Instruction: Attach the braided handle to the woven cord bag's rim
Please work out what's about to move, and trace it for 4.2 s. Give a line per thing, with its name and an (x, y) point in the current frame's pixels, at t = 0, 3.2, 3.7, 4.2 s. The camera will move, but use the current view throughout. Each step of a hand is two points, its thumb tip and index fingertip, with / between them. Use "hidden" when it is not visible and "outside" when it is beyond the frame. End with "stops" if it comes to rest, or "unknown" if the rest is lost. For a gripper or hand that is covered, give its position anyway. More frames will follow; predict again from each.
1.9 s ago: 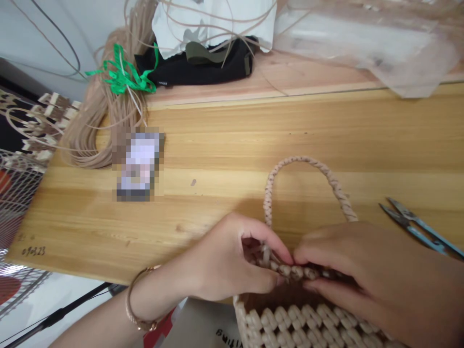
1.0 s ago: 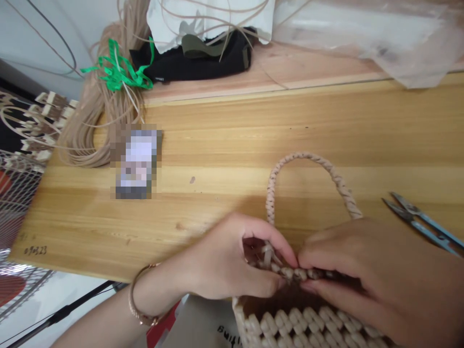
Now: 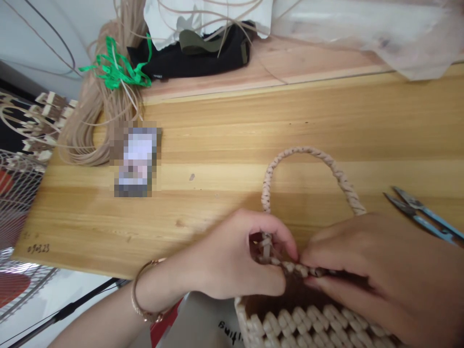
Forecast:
woven cord bag with braided handle: (308, 325) (298, 323) stops
left hand: (284, 282)/(293, 266) (281, 252)/(272, 256) (282, 251)/(278, 260) (281, 256)/(276, 264)

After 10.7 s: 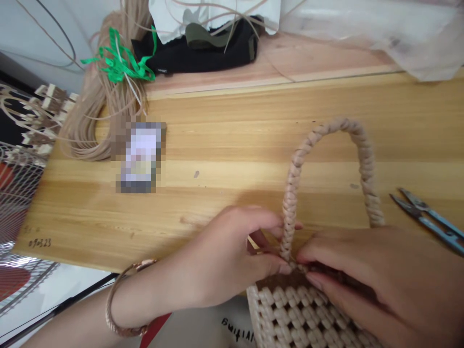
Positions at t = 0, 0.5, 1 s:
left hand: (291, 267)/(301, 256) (292, 268)/(314, 239) (290, 287)/(298, 256)

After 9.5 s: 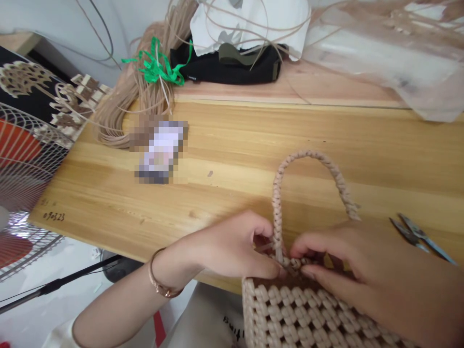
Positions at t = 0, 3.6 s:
woven cord bag with braided handle: (306, 315) (334, 333)

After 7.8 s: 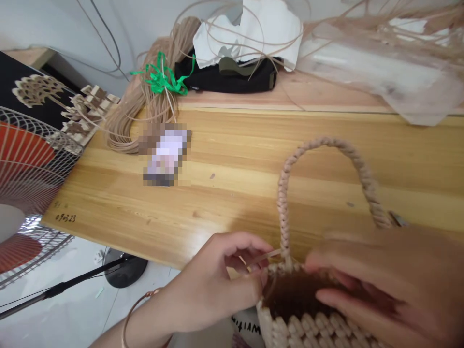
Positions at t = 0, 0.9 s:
woven cord bag with braided handle: (323, 329) (333, 334)
left hand: (275, 277)/(280, 263) (274, 281)/(283, 274)
right hand: (320, 277)/(311, 284) (323, 263)/(306, 284)

